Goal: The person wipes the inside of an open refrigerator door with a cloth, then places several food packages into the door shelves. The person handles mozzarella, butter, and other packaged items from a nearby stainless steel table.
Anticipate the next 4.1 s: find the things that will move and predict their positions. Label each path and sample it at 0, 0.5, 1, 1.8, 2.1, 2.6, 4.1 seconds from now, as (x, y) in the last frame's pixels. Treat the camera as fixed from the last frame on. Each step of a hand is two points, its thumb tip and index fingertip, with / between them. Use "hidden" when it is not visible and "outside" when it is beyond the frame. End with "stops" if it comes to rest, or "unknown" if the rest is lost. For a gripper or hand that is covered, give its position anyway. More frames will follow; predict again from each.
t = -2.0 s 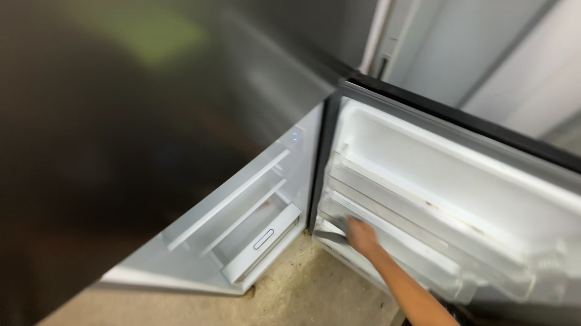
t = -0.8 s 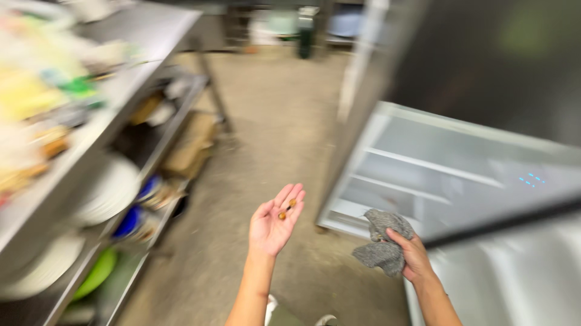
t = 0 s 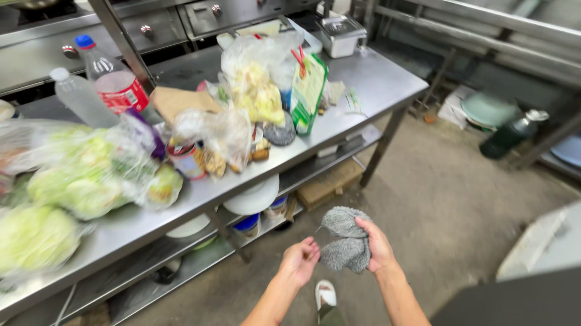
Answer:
gray cleaning cloth: (345, 239) (354, 108) (343, 96) (346, 117) stops
purple mozzarella bag: (145, 132) (145, 132) (145, 132) (145, 132) (145, 132) (146, 127) (164, 124)
left hand: (311, 246)/(313, 235) (344, 109)/(333, 105) (350, 118)/(335, 101) (232, 252)/(218, 248) (184, 273)/(175, 268) (124, 257)/(124, 249) (152, 164)/(148, 145)
right hand: (358, 216)/(345, 214) (353, 108)/(357, 96) (343, 105)/(337, 94) (279, 144)/(270, 154) (186, 184)/(180, 174) (132, 143)/(131, 126) (148, 119)/(151, 111)

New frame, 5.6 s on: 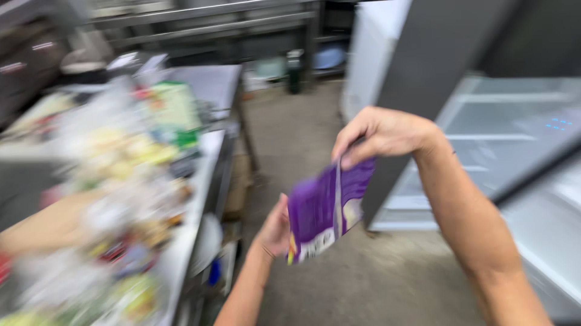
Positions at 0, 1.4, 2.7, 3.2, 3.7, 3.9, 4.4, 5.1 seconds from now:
purple mozzarella bag: (327, 206) outside outside outside outside outside outside outside
left hand: (290, 203)/(323, 207) (546, 160)/(544, 165) outside outside outside outside outside outside
right hand: (343, 169)/(331, 164) outside outside outside outside outside outside outside

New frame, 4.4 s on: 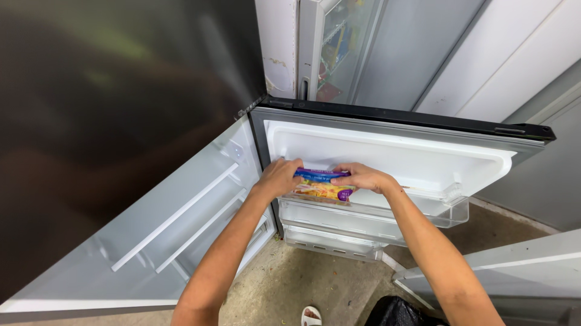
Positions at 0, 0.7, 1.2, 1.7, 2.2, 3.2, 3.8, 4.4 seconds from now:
purple mozzarella bag: (321, 185) (314, 177) (298, 178) hidden hidden hidden hidden hidden
left hand: (302, 180)/(301, 169) (304, 184)/(296, 174) (290, 230)/(280, 218) outside outside unknown
right hand: (333, 181)/(332, 177) (341, 178)/(357, 162) (301, 196)/(306, 186) outside outside unknown

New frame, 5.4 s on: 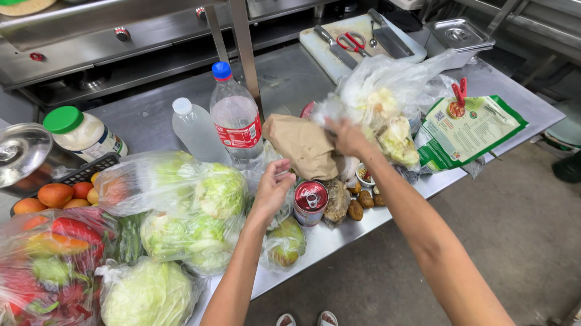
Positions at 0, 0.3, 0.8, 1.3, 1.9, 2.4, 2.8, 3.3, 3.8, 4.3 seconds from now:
brown paper bag: (301, 145) (301, 145) (324, 106) (286, 59) (292, 102) stops
butter in white and yellow wrapper: hidden hidden (285, 157) (285, 157) (285, 157) (279, 177) (290, 147) (297, 241) (304, 259) (278, 274)
left hand: (294, 175)/(288, 160) (298, 169)/(289, 160) (290, 167)/(285, 153) (272, 214)/(272, 197) (267, 193)/(267, 184) (260, 198)/(255, 198) (256, 180)/(261, 170) (286, 211)/(304, 202) (299, 243)/(303, 220) (284, 248)/(293, 232)
right hand: (336, 132)/(328, 106) (338, 159)/(335, 120) (359, 118)/(356, 104) (311, 77)/(299, 61) (303, 166)/(276, 158) (298, 178)/(281, 168) (312, 155)/(298, 136) (326, 211)/(303, 196) (333, 204)/(328, 182) (312, 288)/(293, 271)

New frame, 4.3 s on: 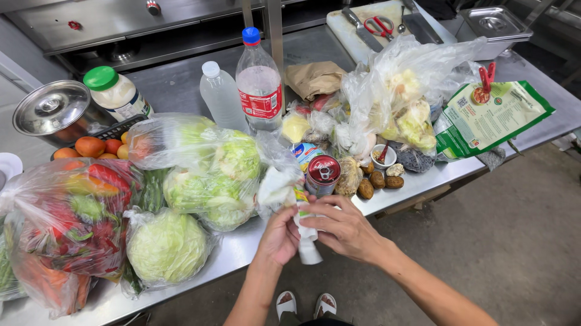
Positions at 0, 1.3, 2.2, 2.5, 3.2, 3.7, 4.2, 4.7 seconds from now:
butter in white and yellow wrapper: (290, 205) (298, 216) outside outside hidden hidden hidden hidden
left hand: (294, 207)/(304, 195) (290, 199)/(305, 194) (481, 325)/(497, 321) outside outside unknown
right hand: (317, 240)/(302, 219) (310, 233)/(298, 209) outside outside outside unknown

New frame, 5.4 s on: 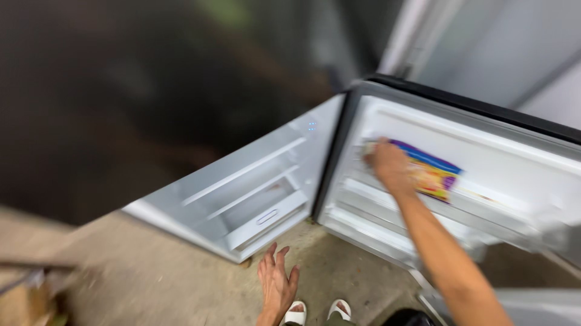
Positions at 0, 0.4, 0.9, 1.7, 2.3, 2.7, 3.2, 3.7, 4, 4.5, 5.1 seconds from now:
butter in white and yellow wrapper: (370, 152) hidden hidden hidden hidden hidden hidden hidden hidden hidden (159, 322)
left hand: (296, 266)/(286, 245) (223, 309)/(214, 299) outside unknown
right hand: (368, 155)/(383, 149) (271, 231)/(272, 222) outside outside outside outside unknown

